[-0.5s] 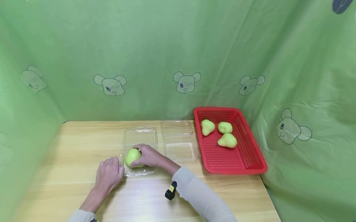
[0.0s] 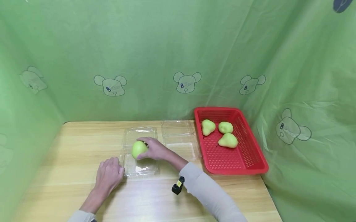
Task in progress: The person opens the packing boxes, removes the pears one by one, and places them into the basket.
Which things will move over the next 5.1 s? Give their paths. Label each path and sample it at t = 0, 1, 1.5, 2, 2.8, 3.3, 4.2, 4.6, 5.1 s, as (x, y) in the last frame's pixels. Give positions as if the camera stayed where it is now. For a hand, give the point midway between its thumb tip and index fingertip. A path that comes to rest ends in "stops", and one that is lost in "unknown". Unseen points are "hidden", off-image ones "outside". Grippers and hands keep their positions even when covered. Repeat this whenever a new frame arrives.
green pear: (140, 150) (164, 136) (178, 131) (194, 129) (214, 133) (213, 138) (212, 141) (213, 143) (213, 143)
right hand: (147, 148) (172, 135) (185, 130) (201, 126) (222, 131) (220, 136) (219, 139) (220, 138) (218, 132)

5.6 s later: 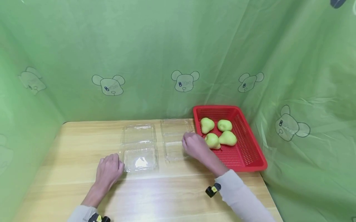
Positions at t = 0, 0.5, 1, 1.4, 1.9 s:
left hand: (128, 163) (129, 163) (129, 162) (129, 160) (130, 156)
right hand: (193, 139) (171, 152) (167, 156) stops

